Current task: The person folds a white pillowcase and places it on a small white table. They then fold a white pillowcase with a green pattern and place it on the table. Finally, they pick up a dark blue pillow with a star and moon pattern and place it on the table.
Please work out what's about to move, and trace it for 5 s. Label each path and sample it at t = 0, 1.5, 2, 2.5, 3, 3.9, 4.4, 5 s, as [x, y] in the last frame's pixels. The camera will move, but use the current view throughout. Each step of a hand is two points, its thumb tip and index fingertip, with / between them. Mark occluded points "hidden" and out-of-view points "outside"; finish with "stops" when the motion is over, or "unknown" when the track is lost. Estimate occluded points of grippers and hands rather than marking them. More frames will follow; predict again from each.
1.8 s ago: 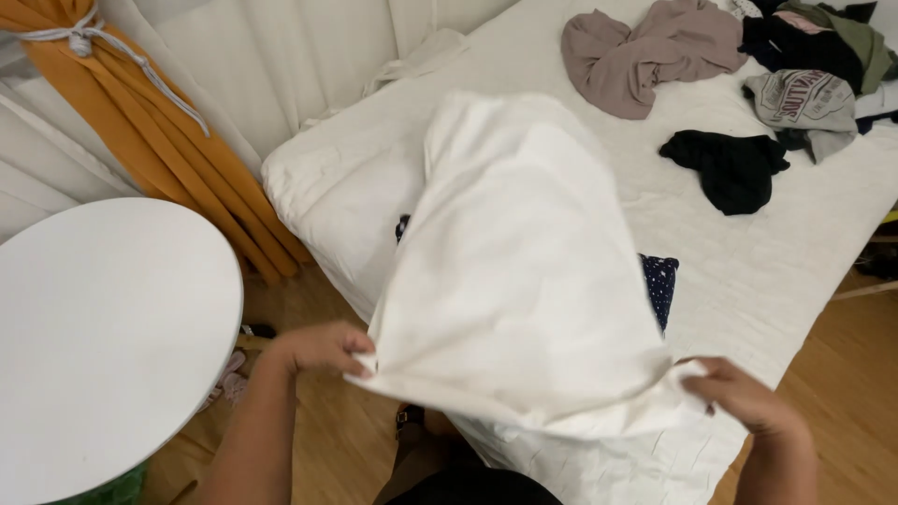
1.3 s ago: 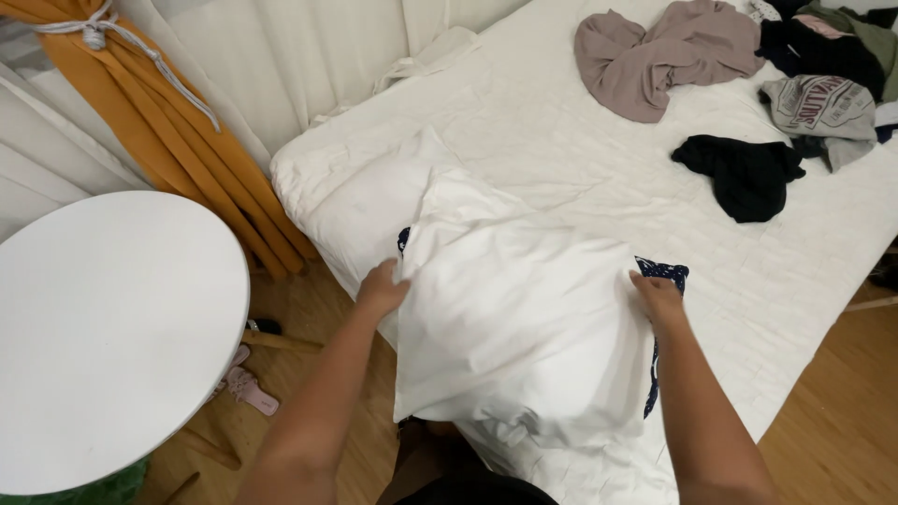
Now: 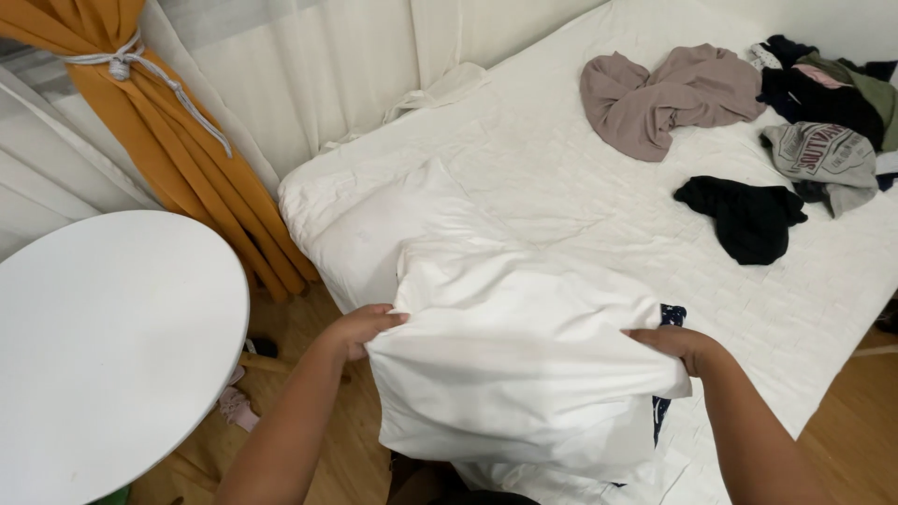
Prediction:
cream-white pillowcase: [522, 351] [508, 327] [514, 330] [449, 300] [450, 322] [447, 338] [434, 329] [456, 316]
left hand: [406, 309]/[390, 311] [352, 355]/[347, 343] [510, 426]/[522, 356] [504, 430]/[515, 409] [420, 387]/[421, 380] [416, 418]/[382, 374] [377, 377]/[340, 338] [370, 325]/[388, 320]
right hand: [624, 326]/[639, 335] [655, 353]/[663, 343] [638, 339]/[647, 334] [397, 354]/[400, 297] [463, 366]/[454, 332] [497, 443]/[468, 414] [507, 370]/[493, 361] [498, 270]/[493, 273]

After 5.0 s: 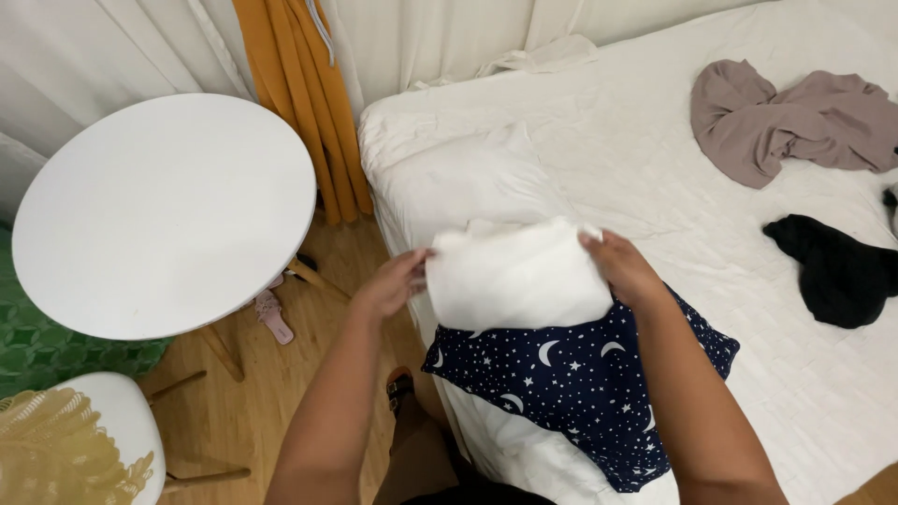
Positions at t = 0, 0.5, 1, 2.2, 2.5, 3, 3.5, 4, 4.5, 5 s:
cream-white pillowcase: [516, 276] [522, 275] [532, 312] [280, 274] [175, 224] [142, 235] stops
navy star and moon pillow: [582, 376] [582, 376] [582, 376] [582, 376] [582, 376] [582, 376] [582, 376] [582, 376] [596, 351] [691, 287]
left hand: [431, 261]/[446, 262] [469, 243]/[451, 244] [505, 302]/[469, 284] [194, 295]/[195, 291] [92, 249]/[74, 254] [205, 220]/[186, 197] [343, 222]/[339, 199] [469, 280]/[469, 249] [493, 320]/[485, 286] [570, 275]/[582, 229]
right hand: [573, 242]/[564, 245] [580, 259]/[599, 231] [583, 297]/[594, 292] [330, 237]/[318, 210] [223, 181]/[227, 160] [285, 200]/[289, 181] [470, 247]/[480, 233] [561, 305]/[597, 288] [578, 339]/[612, 333] [800, 242]/[795, 246]

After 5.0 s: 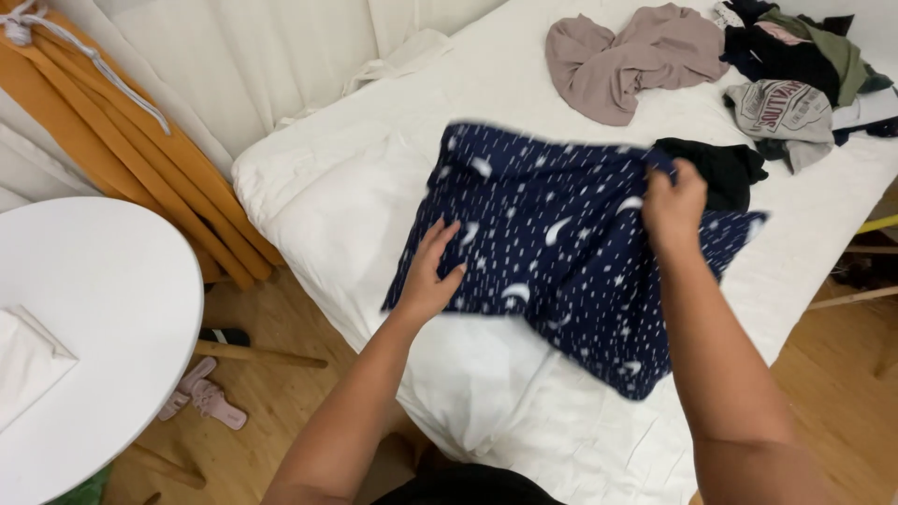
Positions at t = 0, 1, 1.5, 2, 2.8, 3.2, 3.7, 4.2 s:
navy star and moon pillow: [561, 245] [580, 223] stops
bright white pillowcase: [400, 295] [400, 295] [388, 264] [333, 236] [367, 210] [363, 222] [365, 270] [393, 315]
white pillow with green pattern: hidden hidden [461, 235] [374, 267] [393, 287] [435, 314] [422, 353] [453, 285]
left hand: [462, 269]/[457, 222] [484, 328]/[489, 292] [425, 318]/[388, 219] [341, 262]/[340, 243] [316, 235]/[332, 234] [346, 247]/[355, 244] [408, 267]/[417, 237] [424, 220]/[442, 182]
right hand: [650, 168]/[649, 172] [513, 323]/[518, 323] [401, 236]/[401, 200] [346, 239]/[356, 227] [391, 255]/[425, 219] [449, 278]/[520, 271] [415, 277]/[423, 264] [479, 323]/[484, 311]

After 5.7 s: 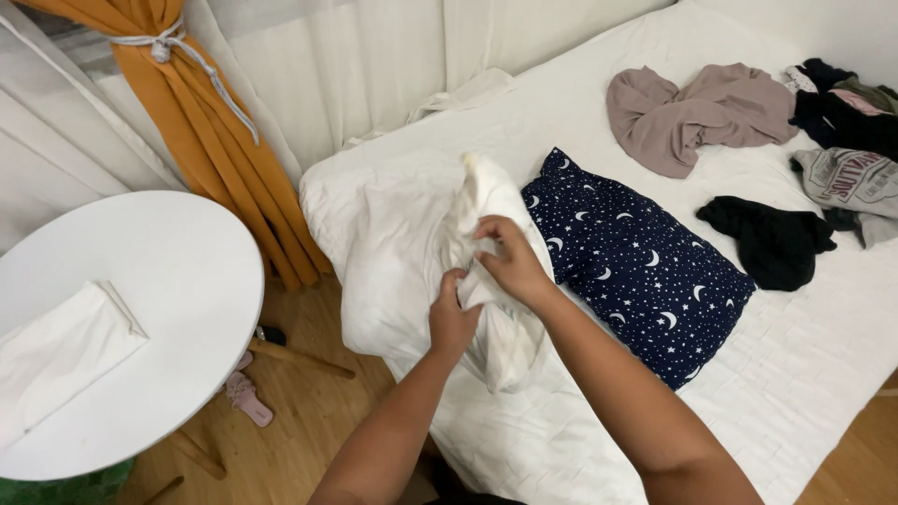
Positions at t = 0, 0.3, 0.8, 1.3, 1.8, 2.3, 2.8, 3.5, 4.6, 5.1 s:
bright white pillowcase: [400, 281] [377, 281] [382, 293] [374, 314] [439, 351] [383, 273] [363, 275] [426, 254] [379, 301] [370, 299]
white pillow with green pattern: [494, 274] [473, 239] [476, 228] [455, 225] [431, 213] [527, 222] [526, 233] [618, 196] [563, 275] [574, 280]
left hand: [484, 301]/[460, 273] [445, 249]/[426, 235] [450, 250]/[438, 245] [412, 237]/[404, 237] [382, 222]/[377, 224] [454, 278]/[400, 259] [355, 304]/[354, 318] [286, 269]/[311, 275] [388, 293]/[378, 297] [489, 297]/[470, 283]
right hand: [475, 257]/[487, 233] [481, 357]/[519, 293] [483, 334]/[519, 308] [478, 358]/[486, 345] [490, 352]/[497, 296] [523, 244]/[541, 228] [514, 261]/[518, 238] [634, 212]/[622, 188] [462, 305]/[442, 269] [454, 278]/[456, 262]

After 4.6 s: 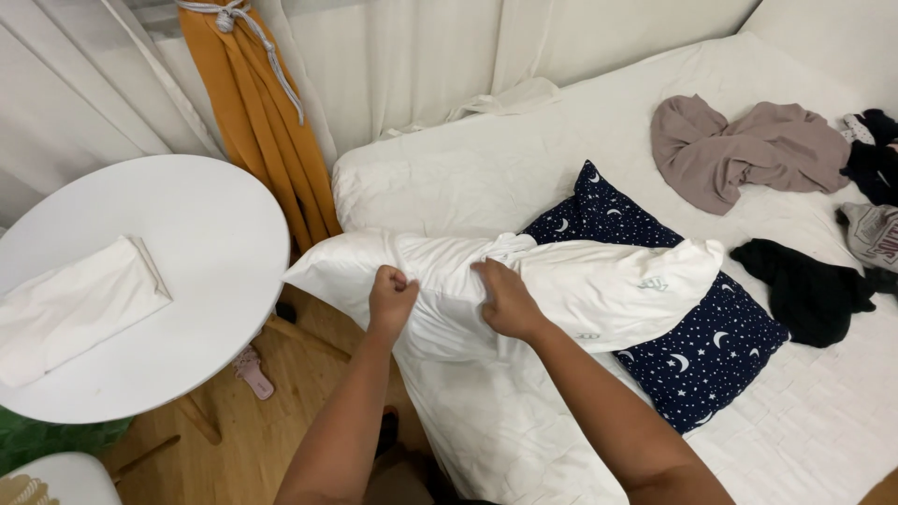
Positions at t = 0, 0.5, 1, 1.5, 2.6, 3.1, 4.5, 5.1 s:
bright white pillowcase: [407, 288] [396, 284] [405, 268] [413, 277] [411, 332] [437, 319] [408, 357] [386, 323]
white pillow with green pattern: [596, 292] [607, 294] [599, 276] [636, 266] [560, 334] [585, 350] [597, 373] [542, 307]
left hand: [416, 281]/[406, 284] [514, 301]/[496, 284] [451, 294]/[447, 289] [420, 207]/[412, 195] [414, 289]/[399, 291] [440, 286]/[411, 239] [369, 246]/[372, 250] [342, 279]/[331, 264]
right hand: [488, 305]/[474, 266] [484, 276]/[488, 261] [520, 298]/[516, 266] [555, 267]/[557, 259] [452, 335]/[460, 282] [465, 320]/[501, 287] [499, 361]/[515, 355] [635, 289]/[642, 279]

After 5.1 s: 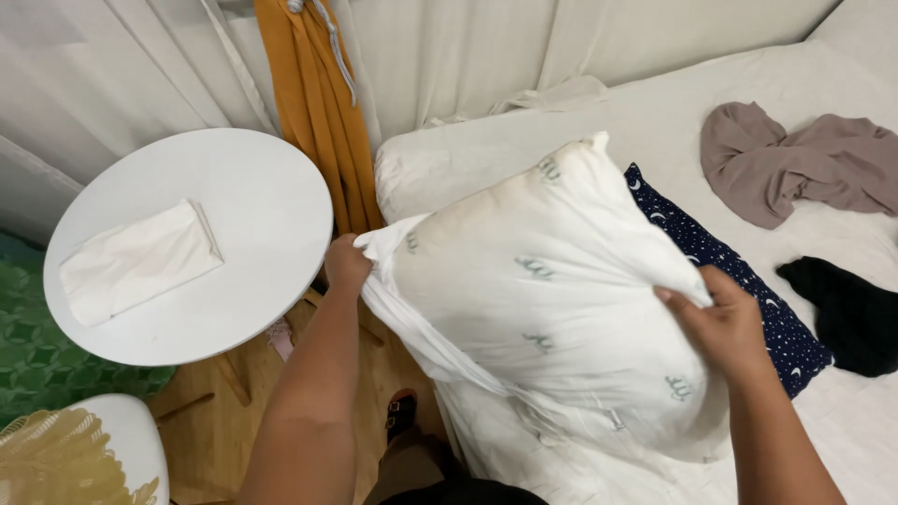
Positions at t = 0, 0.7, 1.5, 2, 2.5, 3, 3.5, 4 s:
bright white pillowcase: [407, 309] [366, 266] [480, 265] [540, 306] [506, 288] [525, 315] [589, 288] [560, 313]
white pillow with green pattern: [561, 295] [603, 299] [573, 242] stops
left hand: [369, 262]/[360, 247] [416, 242]/[395, 222] [467, 261]/[487, 241] [473, 260]/[484, 227] [478, 250]/[491, 236] [523, 310]/[511, 249] [360, 278]/[362, 273] [547, 283]/[557, 275]
right hand: [659, 295]/[667, 286] [588, 273]/[624, 260] [565, 248]/[557, 187] [592, 288]/[597, 280] [508, 373]/[501, 338] [581, 291]/[580, 289] outside [548, 294]/[560, 256]

